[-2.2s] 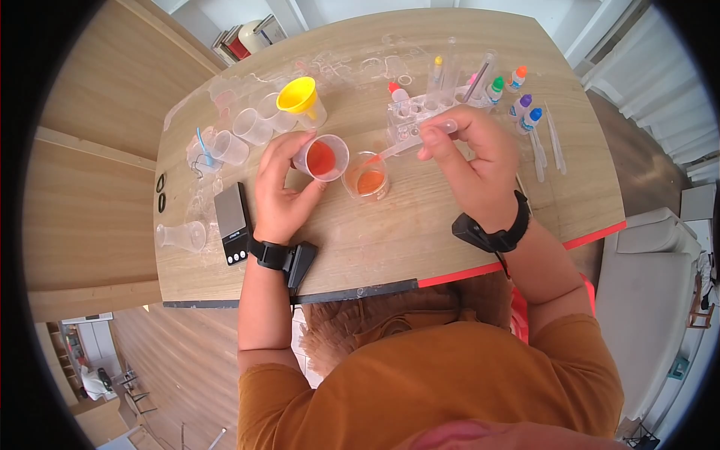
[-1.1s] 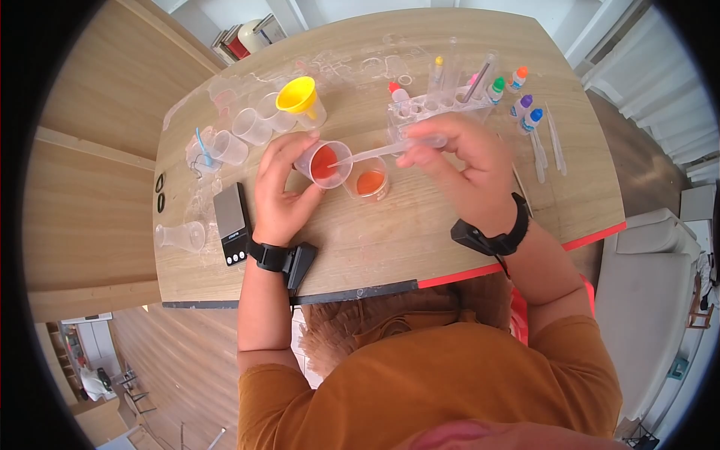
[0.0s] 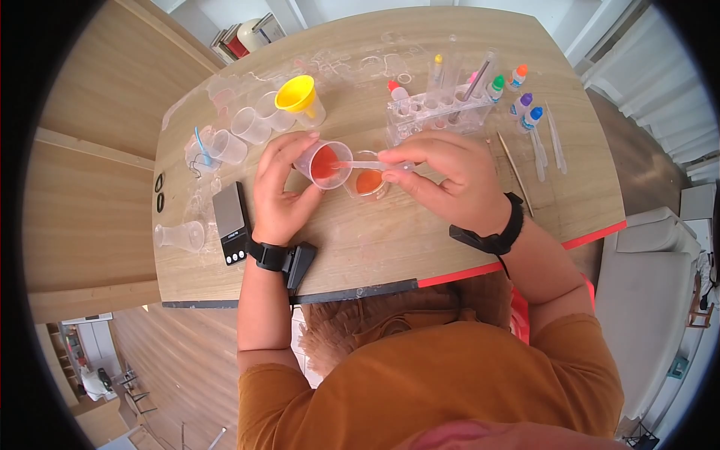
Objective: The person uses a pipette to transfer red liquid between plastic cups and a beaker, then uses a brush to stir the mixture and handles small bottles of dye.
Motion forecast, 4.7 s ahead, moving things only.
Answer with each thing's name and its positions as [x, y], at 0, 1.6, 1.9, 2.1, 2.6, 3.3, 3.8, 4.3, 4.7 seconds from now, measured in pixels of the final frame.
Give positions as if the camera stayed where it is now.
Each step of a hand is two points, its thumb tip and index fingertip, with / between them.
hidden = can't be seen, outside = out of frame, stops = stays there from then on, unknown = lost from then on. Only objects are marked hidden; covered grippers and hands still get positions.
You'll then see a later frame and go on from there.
clear plastic pipette: [371, 165] [404, 147] [399, 150] [403, 153] [381, 157] [370, 164] [372, 162] [399, 141] [414, 138]
right hand: [391, 175]/[384, 158] [416, 146]/[420, 140] [410, 150]/[418, 144] [417, 146]/[423, 141] [405, 162]/[402, 142] [396, 173]/[389, 162] [392, 174]/[385, 156] [421, 140]/[414, 120] [436, 126]/[433, 117]

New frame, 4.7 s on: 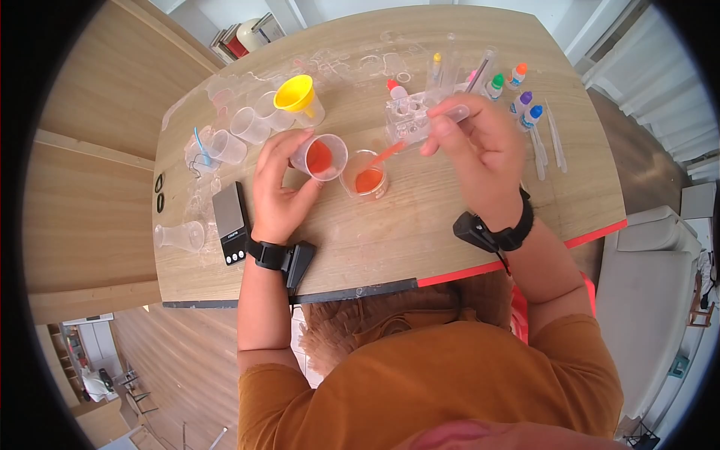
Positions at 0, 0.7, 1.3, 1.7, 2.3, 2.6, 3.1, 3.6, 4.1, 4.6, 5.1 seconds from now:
clear plastic pipette: [413, 137] [401, 148] [408, 136] [372, 163] [371, 161] [372, 161] [396, 143] [402, 150] [398, 154] [415, 155] [372, 156]
right hand: [435, 125]/[431, 115] [413, 141]/[415, 137] [434, 132]/[430, 121] [393, 175]/[383, 160] [394, 171]/[385, 156] [395, 171]/[385, 153] [422, 136]/[413, 121] [419, 138]/[418, 131] [407, 147]/[414, 142] [430, 141]/[434, 136] [399, 169]/[393, 147]

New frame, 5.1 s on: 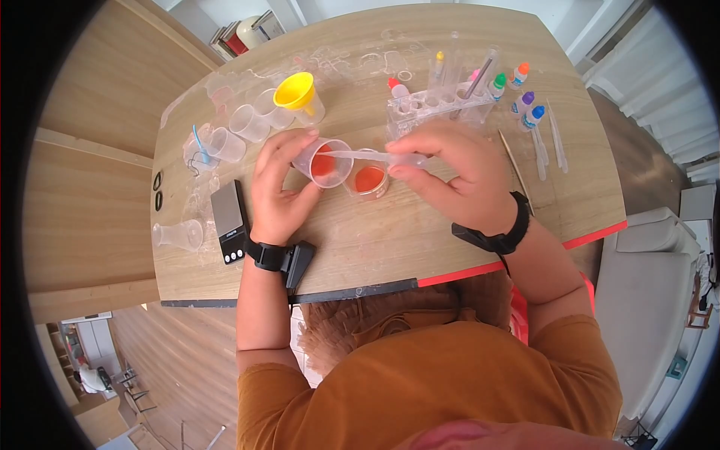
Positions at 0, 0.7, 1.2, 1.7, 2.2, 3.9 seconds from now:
clear plastic pipette: [374, 155] [370, 160] [372, 162] [403, 140] [407, 148] [371, 162]
right hand: [401, 169]/[395, 147] [397, 168]/[392, 156] [392, 177]/[386, 154] [425, 140]/[417, 120] [425, 138]/[429, 130] [396, 171]/[388, 157]

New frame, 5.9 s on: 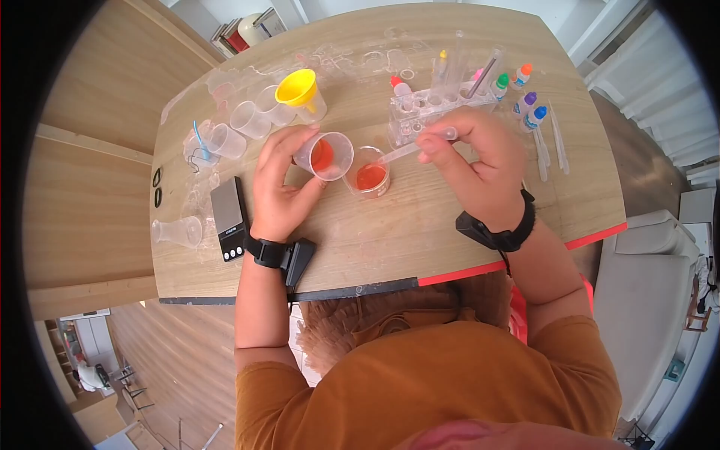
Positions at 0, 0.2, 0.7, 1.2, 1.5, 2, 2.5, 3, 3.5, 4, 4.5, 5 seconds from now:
clear plastic pipette: [409, 147] [406, 150] [419, 145] [375, 161] [374, 161] [375, 159] [387, 147] [419, 136] [409, 150] [423, 139] [374, 163] [374, 163]
right hand: [420, 143]/[431, 139] [417, 145]/[428, 142] [439, 138]/[439, 128] [398, 173]/[390, 157] [398, 172]/[391, 159] [396, 171]/[390, 153] [412, 155]/[404, 129] [442, 123]/[439, 115] [418, 143]/[426, 138] [448, 132]/[445, 122] [397, 175]/[388, 158] [396, 173]/[389, 163]

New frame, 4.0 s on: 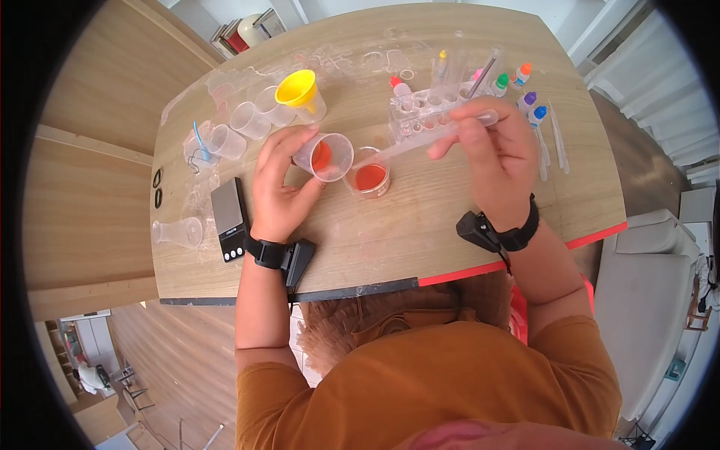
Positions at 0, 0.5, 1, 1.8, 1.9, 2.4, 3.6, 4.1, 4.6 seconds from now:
clear plastic pipette: [423, 139] [374, 163] [373, 164] [388, 149] [398, 144] [414, 140] [382, 157] [375, 162] [375, 164]
right hand: [448, 132]/[444, 122] [397, 176]/[388, 159] [395, 174]/[389, 163] [415, 154]/[409, 132] [424, 143]/[418, 123] [433, 132]/[433, 123] [403, 166]/[401, 145] [398, 174]/[393, 163] [395, 177]/[390, 159]

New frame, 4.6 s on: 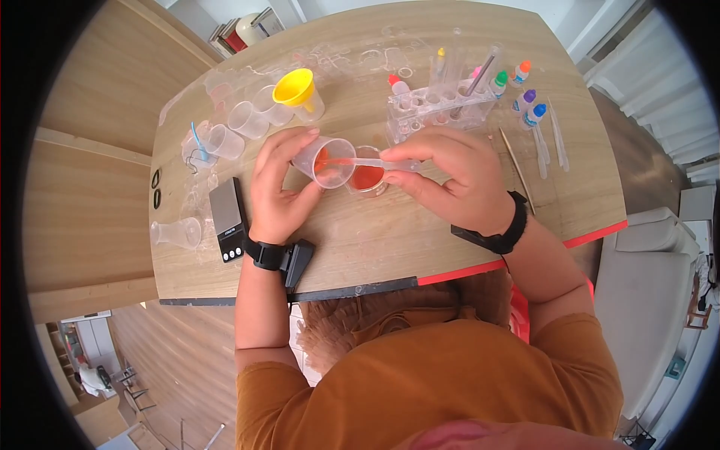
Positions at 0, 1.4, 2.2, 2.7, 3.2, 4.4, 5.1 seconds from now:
clear plastic pipette: [372, 163] [405, 155] [421, 145] [371, 163] [371, 162] [413, 135] [413, 146]
right hand: [393, 177]/[388, 158] [418, 149]/[426, 143] [441, 140]/[442, 129] [394, 179]/[387, 160] [397, 174]/[387, 163] [441, 126]/[436, 114] [422, 137]/[431, 130]

